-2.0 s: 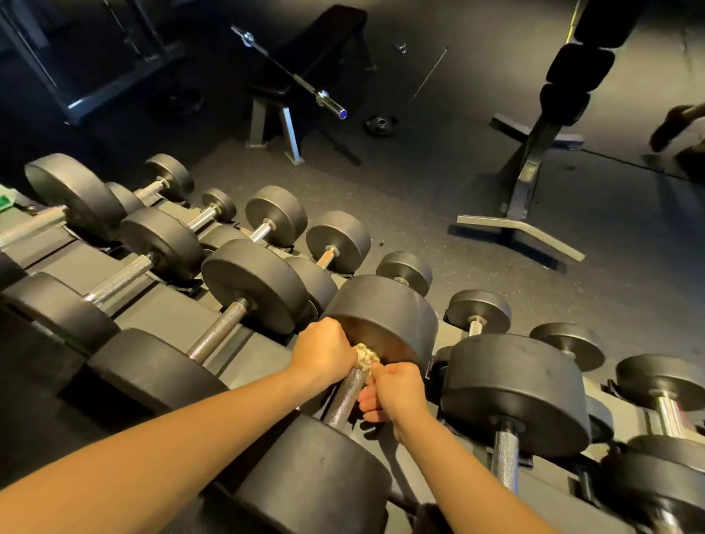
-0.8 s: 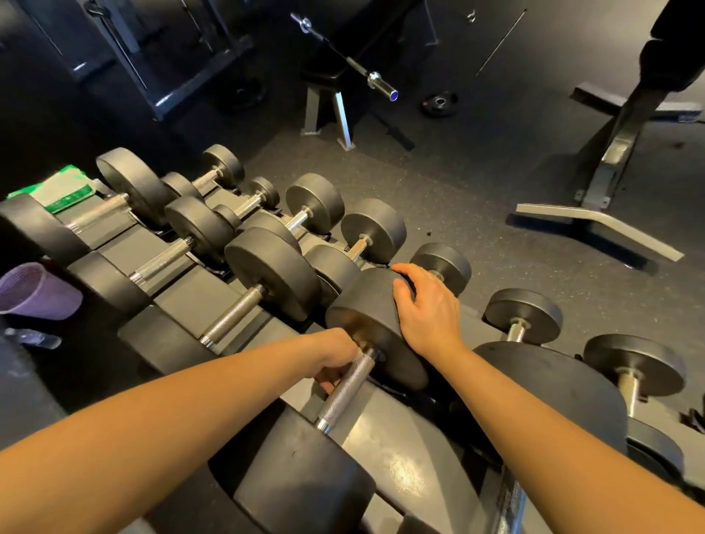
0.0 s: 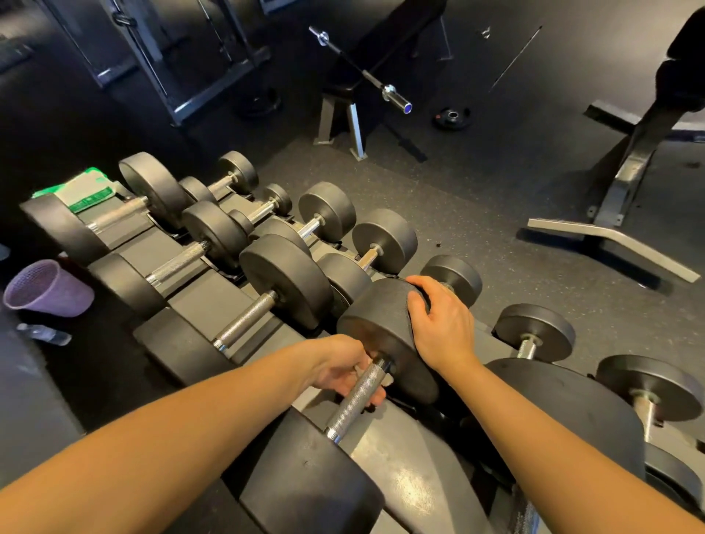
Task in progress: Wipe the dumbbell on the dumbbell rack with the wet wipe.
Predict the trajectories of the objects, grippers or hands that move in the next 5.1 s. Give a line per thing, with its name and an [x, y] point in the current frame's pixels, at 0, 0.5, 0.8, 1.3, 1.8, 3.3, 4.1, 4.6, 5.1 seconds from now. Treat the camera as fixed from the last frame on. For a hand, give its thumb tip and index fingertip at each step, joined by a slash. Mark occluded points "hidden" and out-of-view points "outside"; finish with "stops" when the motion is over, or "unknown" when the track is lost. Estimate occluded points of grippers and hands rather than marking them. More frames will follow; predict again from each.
crumpled white wet wipe: [361, 369] [371, 357] [337, 393] [338, 404] [387, 386] [346, 362] [279, 289] [219, 324] [247, 299]
left hand: [363, 373]/[375, 389] [363, 361]/[358, 375] [340, 391]/[347, 408] [331, 389]/[329, 401] [375, 373]/[378, 370] [327, 354]/[344, 367] [190, 279]/[199, 268] [170, 284]/[185, 303] [172, 289]/[190, 303]
right hand: [414, 289]/[408, 279] [413, 290]/[408, 279] [415, 290]/[409, 278] [415, 289]/[409, 279] [415, 289]/[409, 279] [357, 334]/[348, 318] [284, 283]/[288, 284] [223, 317]/[224, 319] [246, 314]/[248, 311]

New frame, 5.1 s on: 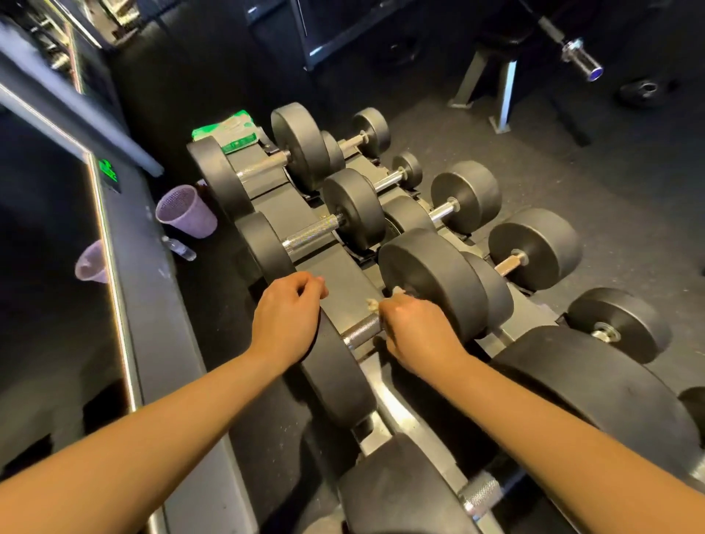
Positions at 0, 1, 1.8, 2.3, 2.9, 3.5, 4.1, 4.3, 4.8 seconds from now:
crumpled white wet wipe: [383, 299] [382, 299] [360, 349] [358, 347] [350, 328] [364, 310] [399, 293] [411, 307] [404, 302]
right hand: [380, 317]/[381, 313] [375, 321]/[373, 312] [365, 366]/[362, 360] [352, 358]/[350, 361] [348, 328]/[358, 342] [369, 319]/[375, 319] [398, 325]/[407, 296] [404, 319]/[393, 330] [402, 303]/[402, 319]

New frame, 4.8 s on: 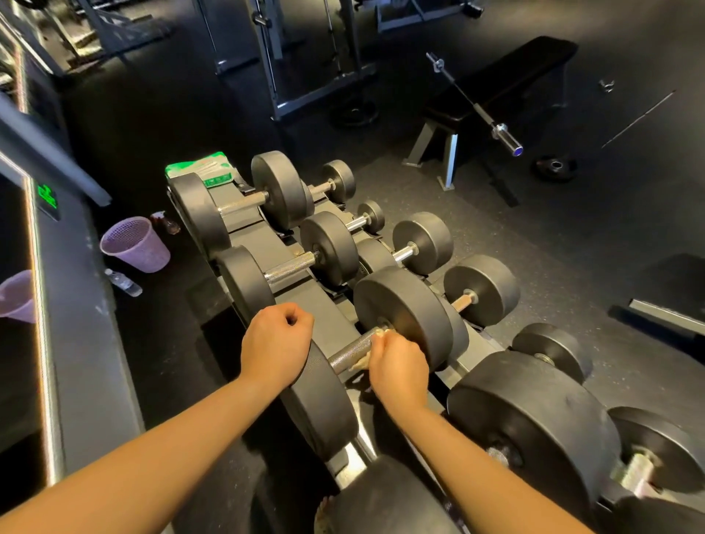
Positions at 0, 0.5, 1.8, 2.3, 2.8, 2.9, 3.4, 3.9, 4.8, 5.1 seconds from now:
crumpled white wet wipe: [380, 333] [379, 327] hidden [373, 335] [383, 339] [385, 340] [386, 344] [373, 341] [359, 337] [359, 353]
left hand: [300, 314]/[305, 331] [385, 344]/[390, 322] [380, 314]/[376, 323] [360, 333]/[354, 338] [370, 335]/[374, 331] [370, 330]/[371, 327] [383, 328]/[378, 327] [363, 338]/[362, 335] [355, 335]/[361, 337] [346, 351]/[355, 361]
right hand: [379, 333]/[378, 348] [392, 323]/[374, 330] [418, 280]/[412, 289] stops

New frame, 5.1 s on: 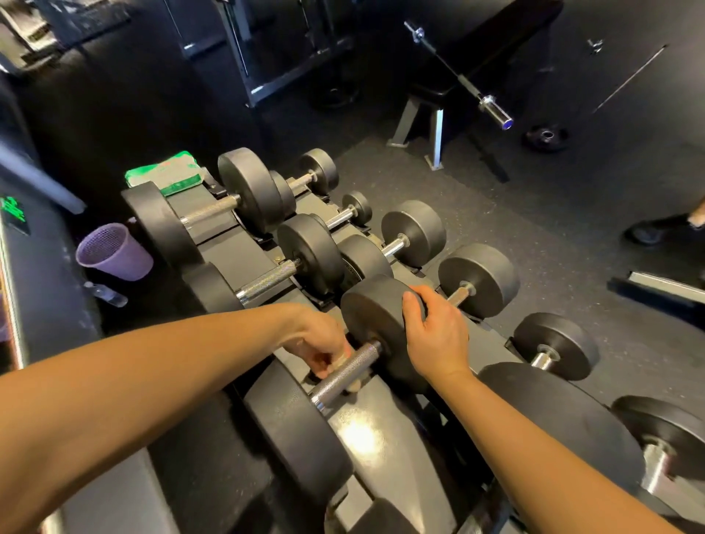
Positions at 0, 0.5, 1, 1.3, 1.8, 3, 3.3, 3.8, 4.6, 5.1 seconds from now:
crumpled white wet wipe: [350, 372] [372, 361] [380, 362] [337, 394] [267, 285] hidden hidden [239, 283] hidden hidden
left hand: [335, 371]/[347, 381] [378, 352]/[363, 347] [371, 367]/[362, 358] [334, 403]/[322, 382] [267, 286]/[262, 279] [227, 307]/[230, 257] [226, 302]/[227, 253] [229, 307]/[228, 253] [226, 303]/[228, 258] [228, 303]/[224, 253]
right hand: [411, 293]/[403, 302] [411, 291]/[403, 292] [411, 292]/[404, 301] [410, 291]/[410, 313] [289, 272]/[275, 276] [243, 286]/[248, 286] [245, 276]/[246, 277] [237, 285]/[241, 293] [238, 285]/[238, 286] [234, 281]/[241, 279]

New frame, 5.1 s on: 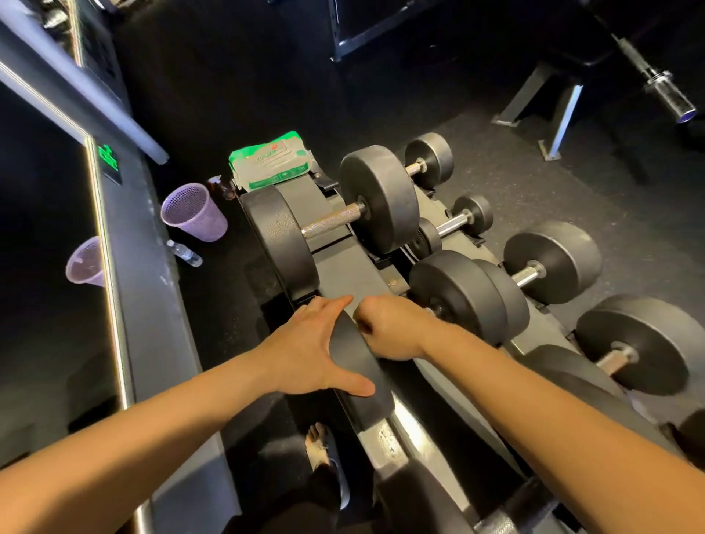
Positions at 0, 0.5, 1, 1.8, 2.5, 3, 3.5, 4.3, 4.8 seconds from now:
crumpled white wet wipe: hidden hidden [425, 340] [390, 334] [406, 288] hidden hidden [443, 318] [437, 322]
left hand: [374, 388]/[352, 292] [374, 390]/[353, 292] [375, 388]/[354, 292] [374, 389]/[353, 292] [375, 388]/[354, 292] [372, 388]/[355, 295] [374, 386]/[356, 293] [402, 361]/[376, 306] [419, 309]/[426, 314]
right hand: [362, 330]/[375, 335] [388, 361]/[380, 361] [413, 349]/[408, 342] [394, 331]/[398, 361] [412, 316]/[410, 291] [408, 322]/[412, 317] [414, 307]/[410, 301] [440, 328]/[444, 343] [469, 324]/[452, 324]

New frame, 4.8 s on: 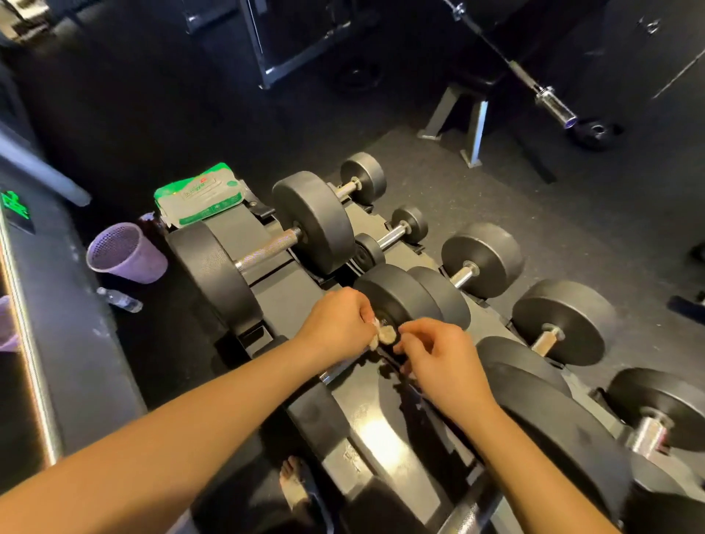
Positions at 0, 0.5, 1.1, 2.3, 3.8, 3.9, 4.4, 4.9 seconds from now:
crumpled white wet wipe: [382, 335] hidden hidden [394, 345] [371, 324] [358, 329] [371, 331] [381, 329]
left hand: [363, 325]/[370, 329] [377, 320]/[379, 333] [378, 315]/[376, 324] [386, 338]/[395, 338] [360, 327]/[369, 353] [349, 329]/[351, 345] [370, 329]/[356, 326] [380, 329]/[375, 317]
right hand: [409, 332]/[394, 335] [412, 263]/[405, 288] [413, 265]/[408, 291] [412, 263]/[406, 290] [418, 270]/[414, 293] [419, 271]/[417, 294] stops

